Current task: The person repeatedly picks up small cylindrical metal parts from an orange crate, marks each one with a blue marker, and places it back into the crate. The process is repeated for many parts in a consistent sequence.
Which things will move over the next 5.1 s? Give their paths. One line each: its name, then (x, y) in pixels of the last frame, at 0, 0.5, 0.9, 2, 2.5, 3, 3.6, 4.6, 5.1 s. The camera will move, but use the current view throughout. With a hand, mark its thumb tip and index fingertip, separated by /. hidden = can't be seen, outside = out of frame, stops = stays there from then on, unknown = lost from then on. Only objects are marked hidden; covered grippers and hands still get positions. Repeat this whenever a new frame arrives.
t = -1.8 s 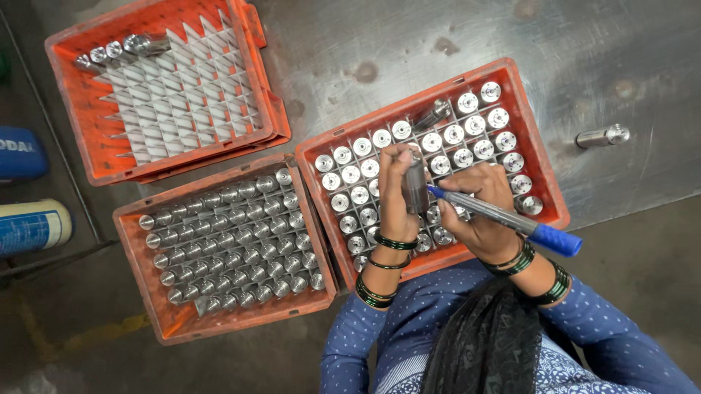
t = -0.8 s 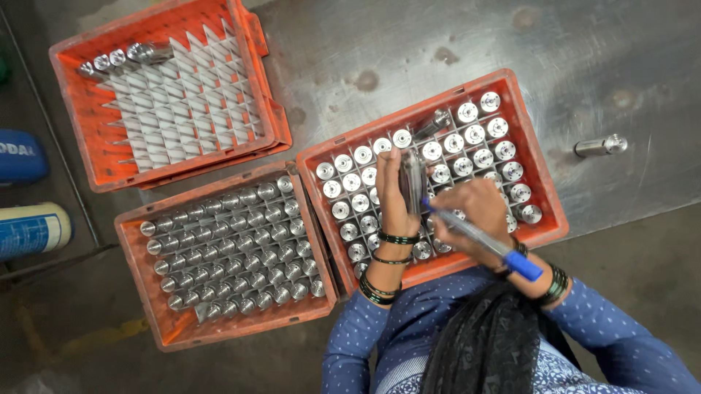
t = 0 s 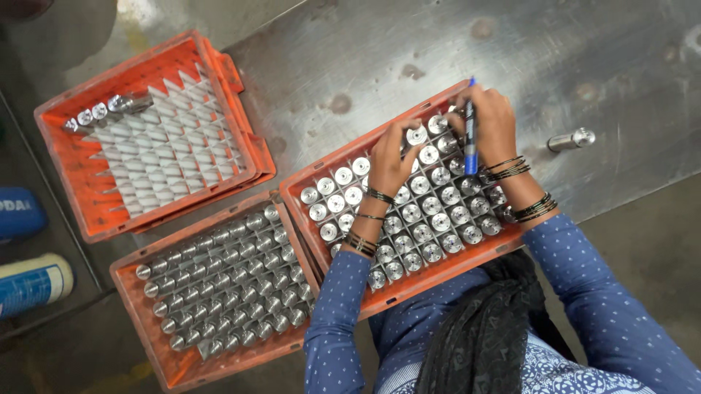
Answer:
blue marker: (470, 126) (455, 147) (486, 242) (477, 234) (489, 130) (483, 147) (506, 221) (505, 241) (501, 161)
steel cylinder: (437, 124) (437, 128) (399, 217) (396, 213) (434, 132) (440, 128) stops
steel cylinder: (457, 111) (457, 111) (457, 111) (457, 111) (460, 115) (459, 121) (409, 208) (426, 198) (469, 120)
left hand: (425, 141)/(417, 121) (397, 150)/(400, 143) (376, 187)/(403, 189) (371, 184)/(397, 184) (451, 138)/(441, 116) (426, 135)/(434, 134) (391, 180)/(413, 177) (414, 166)/(422, 167) (477, 123)/(482, 86)
right hand: (441, 114)/(457, 101) (431, 145)/(436, 120) (433, 235)/(439, 205) (424, 225)/(431, 211) (462, 116)/(470, 105) (460, 144)/(461, 132) (440, 218)/(443, 202) (449, 221)/(457, 209) (471, 150)/(480, 134)

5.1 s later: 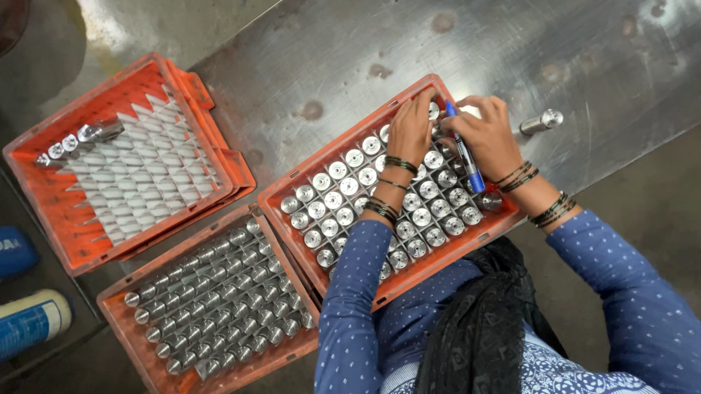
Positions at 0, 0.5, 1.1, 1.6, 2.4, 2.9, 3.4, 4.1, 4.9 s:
blue marker: (464, 148) (478, 140) (470, 209) (466, 232) (544, 146) (517, 149) (512, 173) (449, 246) (443, 194)
steel cylinder: (441, 129) (437, 129) (393, 193) (387, 193) (428, 122) (435, 130) stops
steel cylinder: (418, 139) (418, 139) (418, 139) (418, 139) (420, 142) (421, 143) (365, 217) (368, 226) (388, 201)
left hand: (439, 113)/(438, 77) (391, 135)/(425, 135) (377, 167)/(389, 162) (369, 160)/(385, 159) (457, 120)/(431, 101) (426, 150)/(430, 123) (341, 202)/(362, 177) (336, 201)/(365, 197) (376, 169)/(367, 154)
right hand: (436, 140)/(441, 123) (425, 142)/(459, 111) (416, 202)/(423, 189) (413, 217)/(418, 206) (491, 138)/(502, 126) (471, 142)/(479, 128) (459, 175)/(465, 158) (399, 237)/(403, 228) (407, 189)/(415, 167)

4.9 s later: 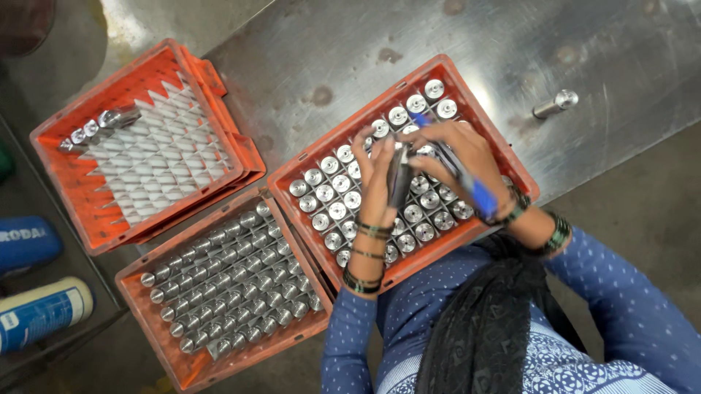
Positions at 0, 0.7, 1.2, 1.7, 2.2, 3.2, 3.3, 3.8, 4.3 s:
blue marker: (455, 166) (455, 123) (449, 126) (454, 206) (452, 221) (433, 141) (423, 145) (442, 150) (432, 217)
steel cylinder: (399, 175) (434, 114) (426, 116) (423, 125) stops
steel cylinder: (405, 134) (401, 136) (386, 190) (374, 197) (377, 205) (410, 132) (403, 135) stops
steel cylinder: (391, 145) (391, 145) (391, 145) (391, 145) (391, 145) (393, 148) (390, 149) (367, 212) (361, 210)
left hand: (386, 143)/(377, 130) (414, 146)/(397, 130) (362, 168)/(392, 167) (349, 174)/(368, 172) (341, 180)/(372, 177) (394, 155)/(398, 130) (392, 155)/(394, 131) (340, 201)/(377, 184) (335, 188)/(359, 184)
right hand: (417, 162)/(425, 139) (427, 124)/(441, 105) (418, 122)/(436, 105) (398, 205)/(406, 188) (402, 216)/(406, 202) (401, 144)/(418, 120) (398, 146)/(409, 124) (410, 142)/(416, 119) (387, 216)/(391, 204)

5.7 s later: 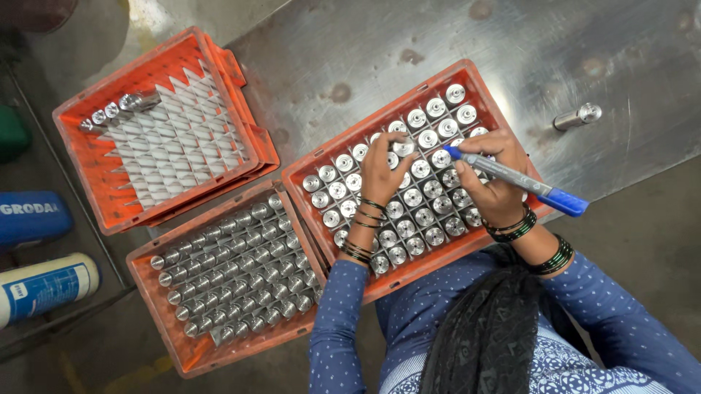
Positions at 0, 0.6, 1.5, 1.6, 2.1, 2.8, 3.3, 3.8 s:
blue marker: (515, 180) (484, 167) (433, 148) (441, 144) (463, 193) (484, 212) (461, 238) (456, 214)
steel cylinder: (391, 160) (391, 159) (391, 157) (385, 155) (376, 196) (382, 196) stops
left hand: (419, 150)/(402, 135) (408, 155)/(423, 136) (405, 165)/(387, 141) (400, 159)/(381, 139) (350, 174)/(374, 170) (367, 183)/(367, 172) (366, 185)/(370, 172) (355, 178)/(374, 172)
right hand: (458, 159)/(471, 147) (440, 150)/(450, 133) (404, 155)/(416, 133) (408, 146)/(424, 127) (429, 182)/(436, 157) (425, 215)/(431, 199) (406, 219)/(409, 209) (409, 211)/(411, 198)

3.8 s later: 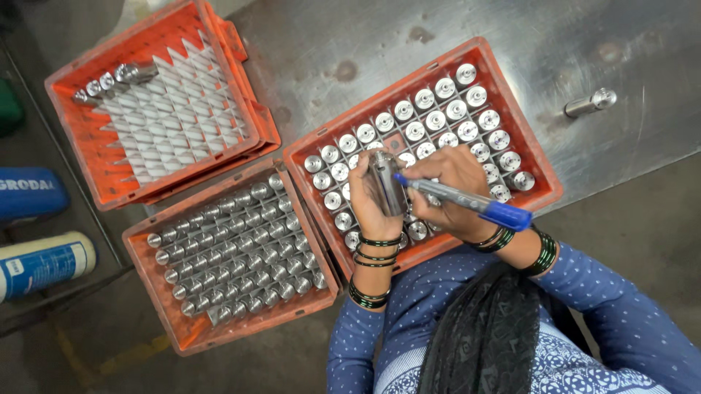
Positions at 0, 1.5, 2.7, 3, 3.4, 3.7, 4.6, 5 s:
blue marker: (462, 199) (409, 150) (450, 213) (451, 216) (447, 183) (408, 136) (451, 148) (466, 212)
steel cylinder: (387, 184) (389, 143) (389, 133) (389, 133) (389, 133) (391, 131) (389, 143) (389, 143)
steel cylinder: (375, 148) (371, 154) (376, 195) (379, 191) (361, 154) (365, 156) (372, 153) (372, 153)
steel cylinder: (356, 162) hidden hidden hidden hidden hidden (334, 168) (378, 190)
left hand: (359, 160)/(379, 154) (389, 154)/(369, 131) (350, 170)/(366, 166) (351, 165)/(368, 163) (370, 150)/(357, 146) (378, 163)/(362, 149) (309, 187)/(297, 165) (355, 164)/(376, 162)
right hand: (414, 195)/(416, 181) (382, 157)/(388, 132) (403, 203)/(404, 193) (404, 201)/(403, 192) (406, 160)/(416, 143) (389, 137)/(394, 117) (417, 136)/(432, 105) (409, 203)/(416, 189)

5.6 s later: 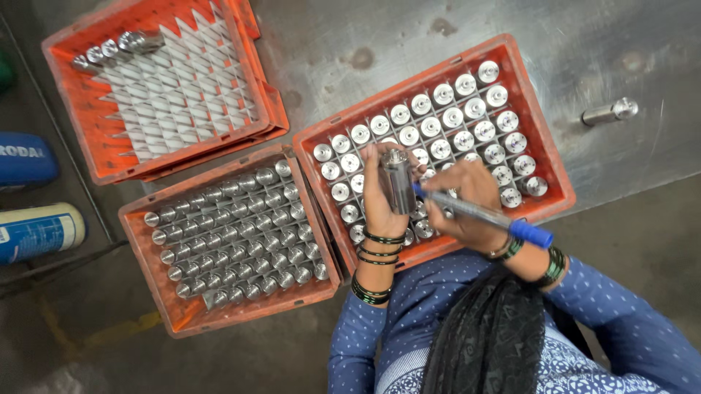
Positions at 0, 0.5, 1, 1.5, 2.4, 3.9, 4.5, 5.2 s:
blue marker: (482, 214) (473, 209) (485, 180) (386, 134) (416, 223) (433, 184) (429, 180) (437, 220)
steel cylinder: (398, 182) (384, 174) (367, 143) (367, 146) (362, 159) stops
steel cylinder: (349, 162) (345, 160) (340, 157) (336, 155) (334, 225) (343, 165) stops
steel cylinder: (331, 170) (331, 170) (331, 170) (331, 170) (331, 170) hidden hidden (364, 204)
left hand: (367, 149)/(393, 153) (377, 151)/(370, 146) (351, 156)/(336, 143) (350, 159)/(330, 143) (312, 203)/(321, 196) (358, 168)/(336, 156) (337, 169)/(324, 150) (338, 184)/(360, 177)
right hand: (427, 196)/(432, 185) (421, 198)/(426, 185) (434, 167)/(441, 154) (365, 142)/(375, 115) (370, 217)/(369, 197) (387, 184)/(394, 170) (385, 184)/(390, 171) (392, 216)/(397, 202)

